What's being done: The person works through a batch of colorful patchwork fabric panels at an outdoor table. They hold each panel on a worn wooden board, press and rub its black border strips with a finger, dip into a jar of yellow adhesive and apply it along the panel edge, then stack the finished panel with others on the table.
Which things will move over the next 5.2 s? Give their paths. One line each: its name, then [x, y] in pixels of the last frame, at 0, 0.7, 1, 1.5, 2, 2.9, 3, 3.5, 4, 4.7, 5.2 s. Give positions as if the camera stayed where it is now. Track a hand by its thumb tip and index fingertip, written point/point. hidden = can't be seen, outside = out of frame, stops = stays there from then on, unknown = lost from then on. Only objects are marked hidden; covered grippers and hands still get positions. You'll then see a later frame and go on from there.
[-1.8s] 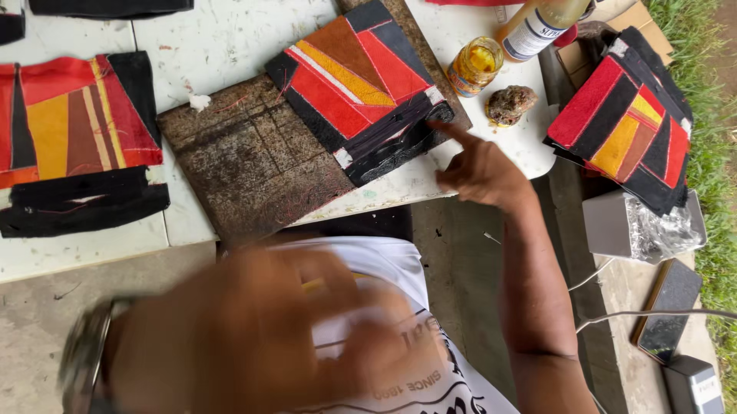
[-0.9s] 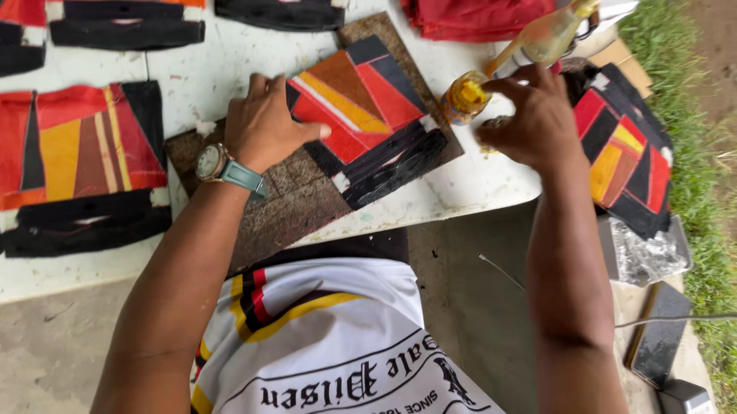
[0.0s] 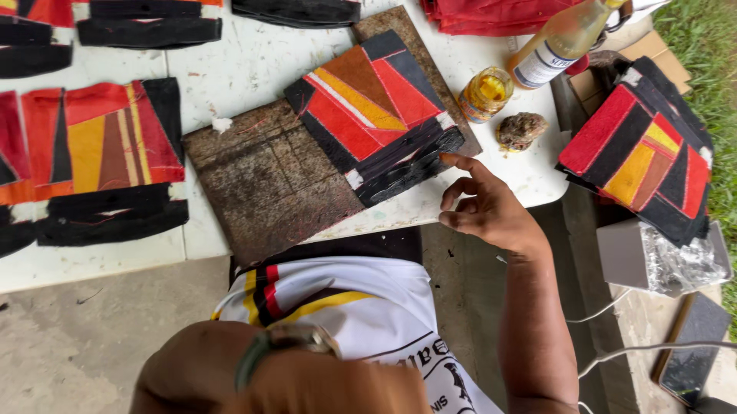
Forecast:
patchwork panel with yellow wedge and white stripe: [373, 116] [373, 116] [373, 117] [354, 98] [364, 130] [366, 127] [366, 126] [365, 127] [364, 127] [372, 130] [372, 130]
left hand: outside [336, 209]/[330, 177] [363, 74]/[342, 46] [307, 59]/[289, 35] [334, 163]/[330, 134] [333, 168]/[328, 130] [333, 168]/[328, 130] [334, 168]/[329, 130] [333, 167]/[327, 131] [321, 157]/[297, 106] [316, 102]/[296, 71]
right hand: [447, 223]/[445, 161] [379, 256]/[366, 197] [387, 244]/[372, 197] [494, 140]/[497, 99] [511, 153]/[510, 112] [439, 211]/[434, 134] [437, 216]/[426, 146] [448, 195]/[439, 148] [396, 246]/[377, 186] [484, 137]/[481, 104] [514, 172]/[511, 137]

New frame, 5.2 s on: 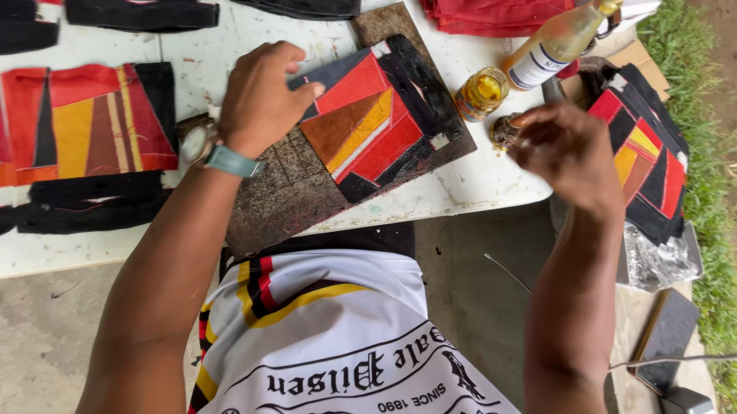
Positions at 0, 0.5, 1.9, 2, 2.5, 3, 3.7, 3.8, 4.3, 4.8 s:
patchwork panel with yellow wedge and white stripe: [375, 118] [378, 118] [361, 128] [364, 126] [367, 115] stops
left hand: [320, 88]/[301, 56] [367, 87]/[343, 53] [334, 137]/[322, 126] [338, 137]/[330, 128] [333, 142]/[329, 115] [334, 142]/[330, 115] [339, 136]/[325, 94] [327, 128]/[301, 83] [350, 92]/[322, 53] [358, 75]/[330, 23]
right hand: [515, 164]/[514, 129] [393, 232]/[396, 157] [476, 135]/[479, 94] [477, 137]/[480, 98] [459, 220]/[459, 143] [387, 237]/[378, 164] [368, 249]/[357, 186] [386, 228]/[385, 162] [445, 198]/[438, 141] [380, 228]/[359, 187]

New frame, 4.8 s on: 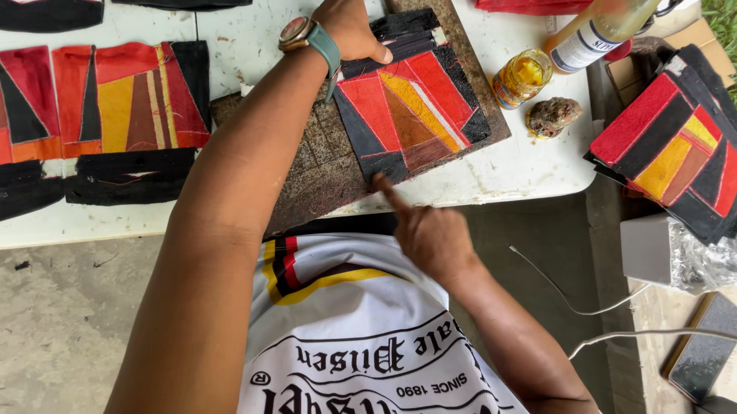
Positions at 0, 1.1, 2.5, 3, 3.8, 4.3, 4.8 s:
patchwork panel with yellow wedge and white stripe: [401, 101] [368, 92] [395, 104] stops
left hand: [393, 57]/[367, 3] [333, 116]/[328, 86] [357, 135]/[350, 90] [355, 120]/[340, 96] [355, 133]/[340, 84] [356, 133]/[338, 85] [357, 115]/[359, 94]
right hand: [409, 214]/[389, 172] [520, 122]/[524, 81] [427, 211]/[426, 136] [424, 218]/[406, 165] [387, 243]/[380, 166] [417, 213]/[388, 176] [437, 192]/[428, 143]

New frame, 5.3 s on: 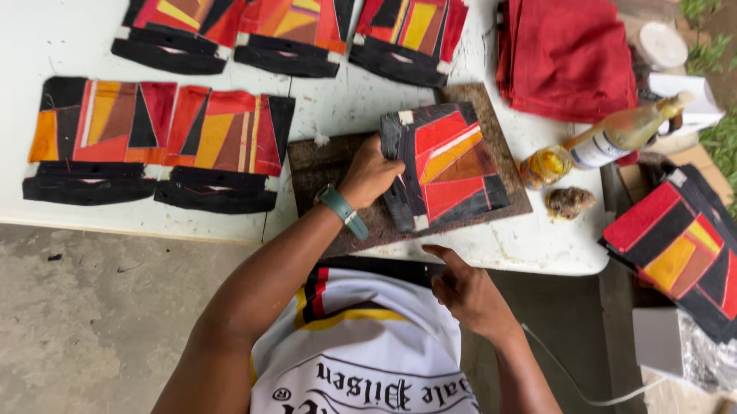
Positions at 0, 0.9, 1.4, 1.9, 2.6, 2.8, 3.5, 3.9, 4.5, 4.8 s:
patchwork panel with yellow wedge and white stripe: [444, 164] [281, 52] [283, 38] [298, 24] stops
patchwork panel with crimson and black bands: [682, 244] [682, 244] [682, 244] [682, 244] outside outside [473, 209] [439, 175] [433, 156] [432, 157]
left hand: [402, 163]/[403, 146] [270, 17]/[225, 12] [293, 16]/[207, 4] [302, 91]/[295, 90] [426, 203]/[418, 214] [447, 214]/[437, 223] [437, 198]/[437, 197] [400, 177]/[399, 145] [398, 164]/[393, 129] [397, 165]/[393, 131]
right hand: [439, 280]/[435, 240] [468, 323]/[534, 352] [474, 289]/[505, 274] [626, 273]/[697, 216] outside outside [615, 196]/[648, 152] [539, 200]/[544, 166] [565, 251]/[573, 196] [507, 256]/[509, 199]

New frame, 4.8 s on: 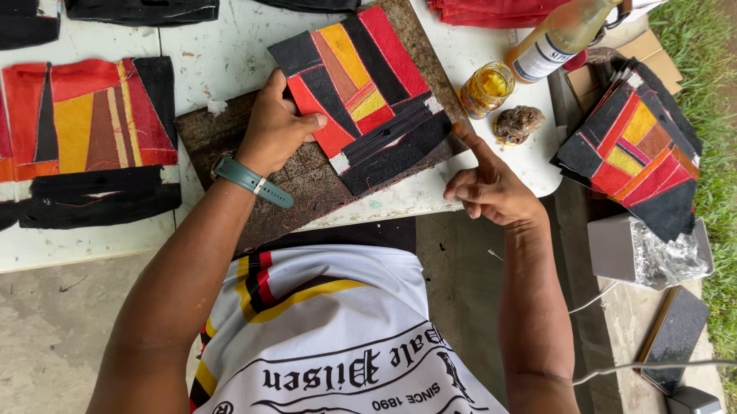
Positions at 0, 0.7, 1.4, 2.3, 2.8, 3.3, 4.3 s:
left hand: [324, 116]/[310, 74] [321, 119]/[307, 78] [321, 122]/[307, 84] [322, 122]/[308, 81] [333, 81]/[294, 21] [352, 97]/[316, 36] [325, 146]/[324, 121]
right hand: [460, 194]/[456, 130] [407, 249]/[391, 181] [431, 213]/[438, 139] [391, 225]/[373, 181] [435, 203]/[421, 157] [435, 206]/[422, 157] [507, 128]/[504, 83]

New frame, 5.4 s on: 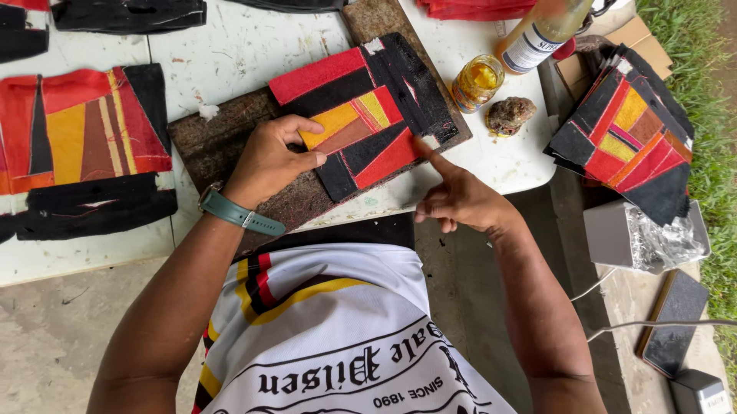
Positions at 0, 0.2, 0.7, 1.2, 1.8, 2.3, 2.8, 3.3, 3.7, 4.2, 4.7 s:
left hand: [323, 158]/[320, 131] [324, 158]/[318, 123] [326, 154]/[315, 116] [328, 152]/[318, 115] [328, 152]/[318, 115] [327, 153]/[317, 115] [327, 153]/[315, 114] [307, 127]/[279, 91] [317, 108]/[294, 74] [332, 99]/[315, 69] [355, 101]/[326, 51]
right hand: [432, 208]/[428, 138] [444, 202]/[437, 145] [383, 250]/[369, 174] [402, 220]/[409, 149] [391, 215]/[363, 179] [442, 190]/[432, 145] [465, 151]/[460, 127] [493, 100]/[492, 91] [483, 122]/[495, 87] [398, 238]/[382, 166] [371, 232]/[350, 185]

